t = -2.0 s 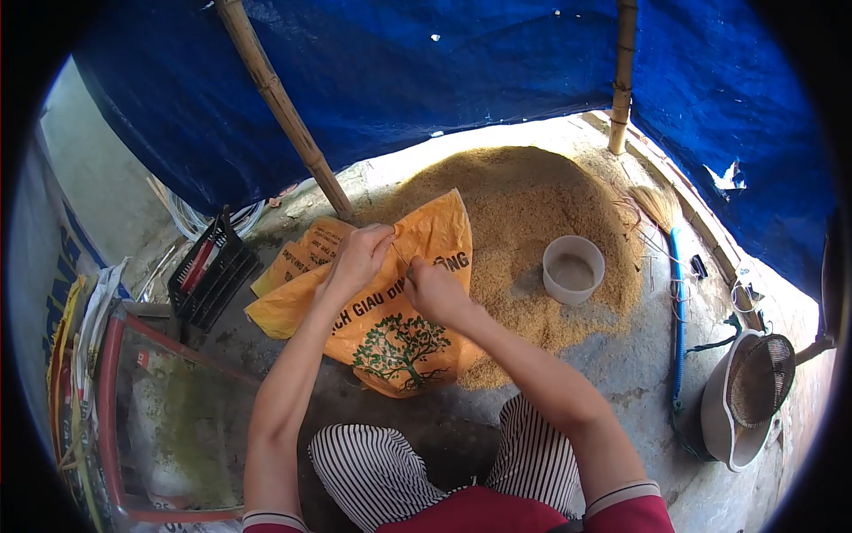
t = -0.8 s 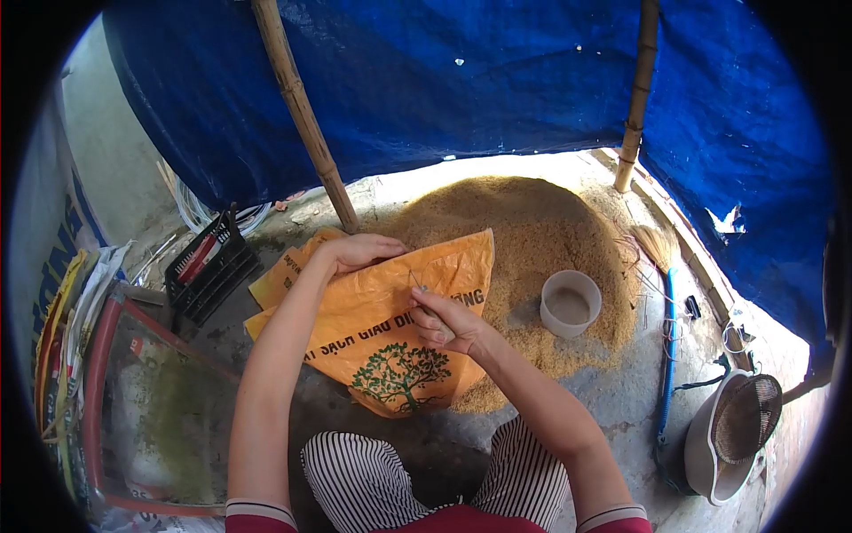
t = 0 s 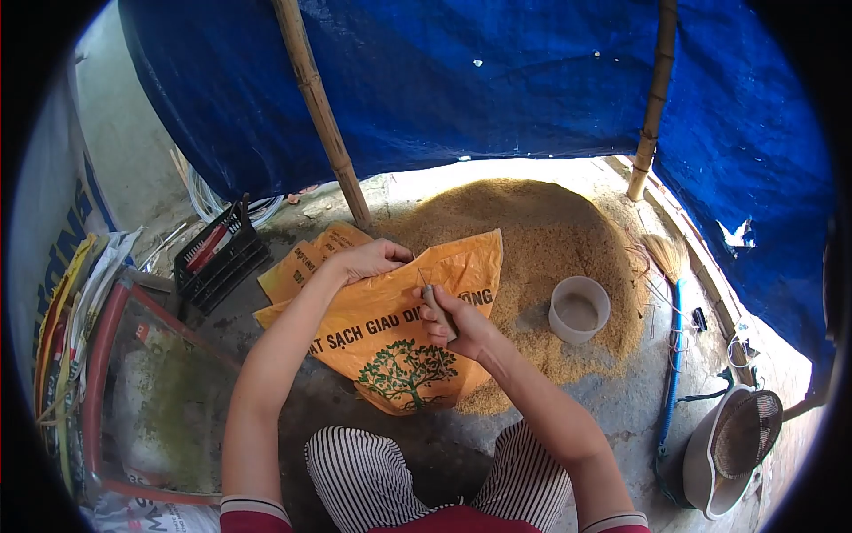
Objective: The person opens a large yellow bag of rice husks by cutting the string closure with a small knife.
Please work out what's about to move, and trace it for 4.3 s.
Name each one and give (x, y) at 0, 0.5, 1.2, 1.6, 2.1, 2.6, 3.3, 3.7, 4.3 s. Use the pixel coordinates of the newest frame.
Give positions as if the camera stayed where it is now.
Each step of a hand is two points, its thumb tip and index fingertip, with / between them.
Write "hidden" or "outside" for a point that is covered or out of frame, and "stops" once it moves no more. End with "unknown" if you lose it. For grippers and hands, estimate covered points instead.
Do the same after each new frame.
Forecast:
left hand: (411, 271)/(421, 269) (413, 277)/(428, 260) (405, 245)/(406, 246) (409, 248)/(408, 249) (407, 256)/(408, 256) (401, 248)/(397, 249) (399, 244)/(393, 242) (414, 233)/(411, 230) (401, 244)/(399, 239)
right hand: (439, 286)/(415, 296) (422, 298)/(430, 293) (431, 290)/(423, 300) (429, 289)/(422, 291) (435, 288)/(415, 295) stops

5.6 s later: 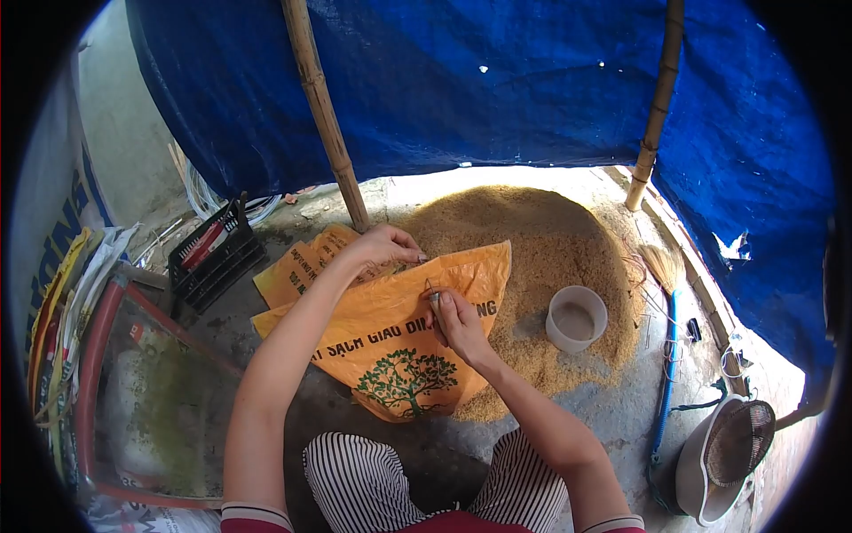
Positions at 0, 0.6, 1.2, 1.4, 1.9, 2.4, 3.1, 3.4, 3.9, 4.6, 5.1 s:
thin closure string: (427, 259) (417, 262) (429, 259) (431, 253) (421, 247) (431, 246) (413, 253) (408, 257) (411, 252) (413, 255) hidden
left hand: (422, 259)/(418, 258) (412, 260)/(405, 261) (429, 259)/(426, 257) (428, 249)/(421, 250) (419, 235)/(410, 234) (429, 237)/(420, 236) (402, 248)/(394, 246) (395, 252)/(392, 249) (394, 246)/(397, 251) (425, 276)/(407, 244) (419, 264)/(406, 260)
right hand: (446, 293)/(424, 299) (444, 295)/(426, 296) (448, 290)/(421, 302) (448, 291)/(422, 302) (441, 294)/(426, 297) (436, 298)/(431, 296) (438, 298)/(435, 294) (446, 289)/(424, 296) (450, 288)/(423, 295) (438, 287)/(430, 284) (436, 293)/(429, 273)

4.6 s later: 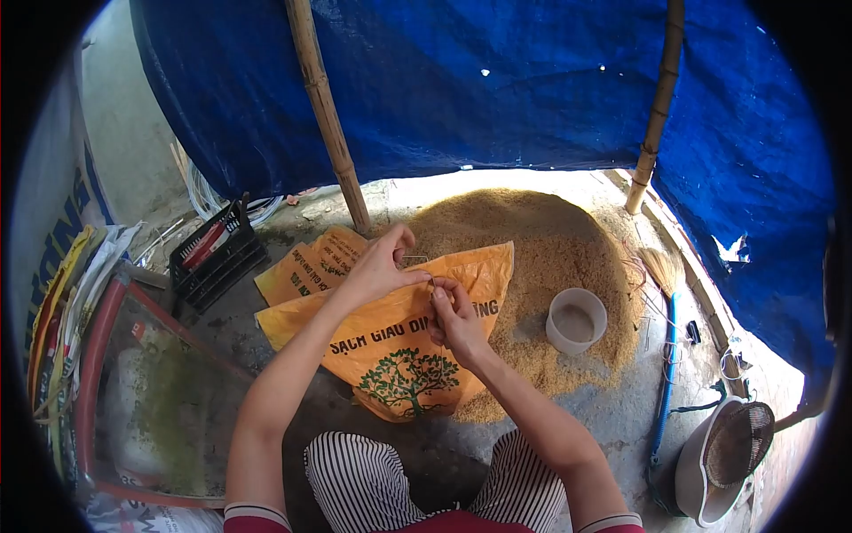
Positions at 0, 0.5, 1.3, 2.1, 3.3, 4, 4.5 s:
small knife: (438, 293) (436, 286) (442, 290) (443, 294) (461, 281) (461, 280) (466, 278)
left hand: (428, 277)/(410, 246) (422, 266)/(410, 261) (422, 255)/(416, 253) (427, 256)/(416, 256) (426, 267)/(422, 272) (425, 281)/(432, 270) (427, 270)/(426, 263)
right hand: (440, 289)/(433, 286) (439, 294)/(432, 274) (451, 288)/(436, 271) (450, 289)/(430, 276) (438, 278)/(437, 285) (445, 275)/(448, 287) (450, 278)/(458, 278)

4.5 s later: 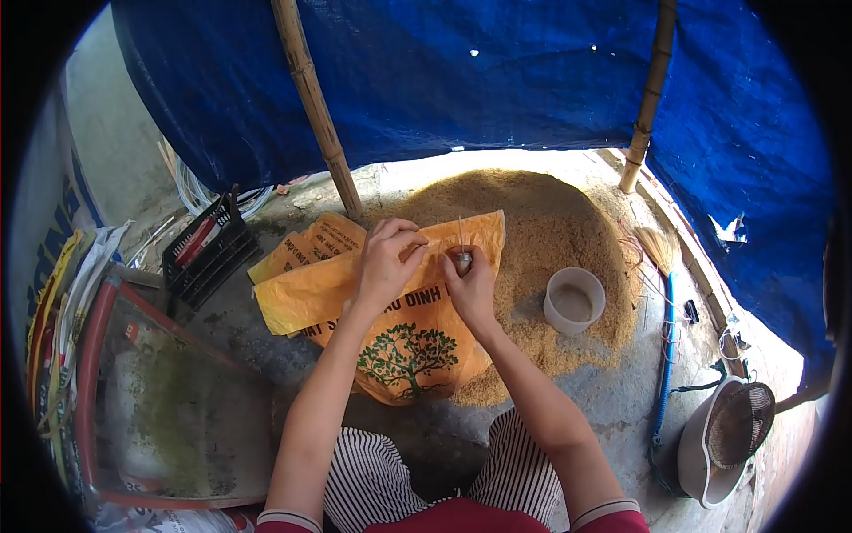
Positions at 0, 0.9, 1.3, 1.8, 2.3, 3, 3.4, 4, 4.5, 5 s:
small knife: (462, 256) (450, 246) (448, 248) (454, 249) (454, 249) (457, 249) (451, 255) (443, 284) (432, 286) (505, 245)
thin closure string: hidden hidden hidden hidden hidden (415, 261) (406, 267) (415, 234) (408, 239) (388, 216)
left hand: (421, 249)/(420, 242) (424, 246)/(423, 240) (422, 241)/(418, 239) (428, 249)/(420, 246) (422, 247)/(418, 244) (404, 247)/(403, 257) (384, 279)/(379, 275) (400, 207)/(404, 202) (405, 239)/(401, 250) (362, 190)/(370, 197)
right hand: (445, 256)/(454, 257) (432, 251)/(431, 250) (429, 252)/(429, 252) (434, 252)/(431, 252) (429, 252)/(426, 250) (437, 248)/(433, 256) (435, 257)/(439, 241) (436, 289)/(435, 279) (427, 290)/(428, 281) (490, 236)/(510, 223)

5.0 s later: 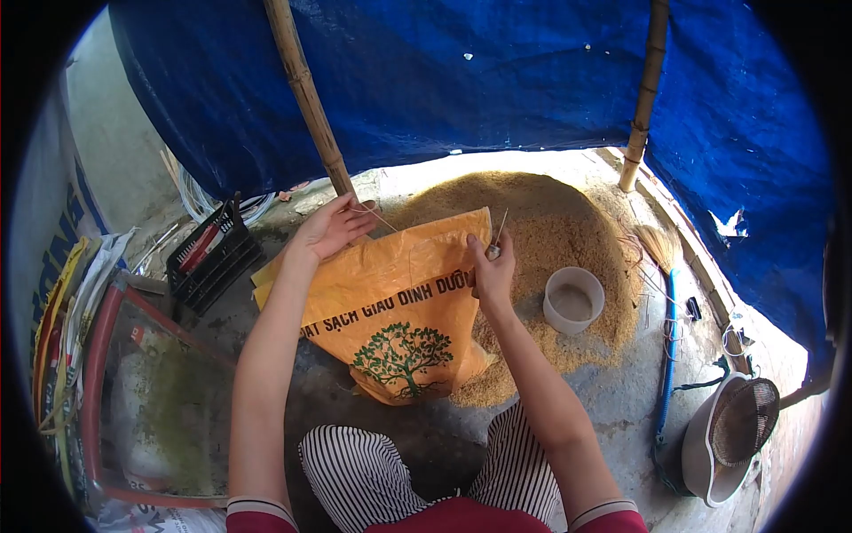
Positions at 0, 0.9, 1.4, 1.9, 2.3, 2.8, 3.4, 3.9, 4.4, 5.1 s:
large yellow sack with tree print: (397, 305) (396, 306) (392, 307) (392, 307) (380, 315) (378, 324) (385, 313) (393, 308) stops
small knife: (495, 245) (504, 244) (500, 232) (437, 253) (423, 235) (440, 255) (455, 238) (420, 283) (424, 280) (425, 275)
thin closure string: (381, 220) (354, 238) hidden hidden hidden hidden hidden hidden hidden hidden
left hand: (355, 195)/(362, 201) (329, 215)/(332, 221) (400, 253)/(389, 233) (363, 274)/(357, 242) (335, 279)/(331, 264) (317, 289)/(311, 279) (379, 259)/(373, 246) (394, 248)/(389, 241) (394, 249)/(392, 239) (401, 241)/(406, 230)
right hand: (481, 236)/(501, 224) (483, 241)/(488, 240) (483, 239)/(510, 217) (432, 272)/(435, 245) (422, 245)/(425, 230) (437, 261)/(438, 255) (438, 246)/(457, 219) (413, 293)/(414, 279) (417, 288)/(419, 272) (416, 286)/(424, 262)

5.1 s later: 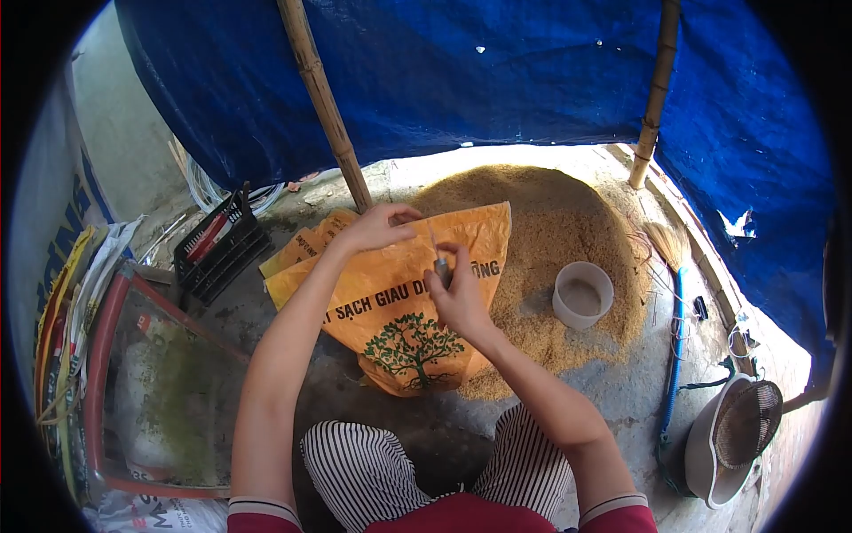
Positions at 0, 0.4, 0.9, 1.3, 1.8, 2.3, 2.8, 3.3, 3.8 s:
small knife: (441, 264) (478, 228) (484, 222) (432, 274) (464, 217) (451, 249) (456, 222) (459, 215) (479, 217)
left hand: (416, 229)/(420, 220) (426, 202)/(425, 222) (413, 225)/(408, 232) (404, 236)/(406, 222) (412, 240)/(409, 232) (425, 235)/(417, 229) (426, 234)/(421, 230) (404, 220)/(400, 230) (442, 244)/(432, 227)
right hand: (432, 275)/(440, 251) (471, 239)/(481, 207) (476, 229)/(484, 210) (421, 283)/(424, 284) (457, 223)/(464, 203) (435, 257)/(442, 258) (459, 230)/(452, 209) (452, 231)/(461, 225) (476, 238)/(480, 231)

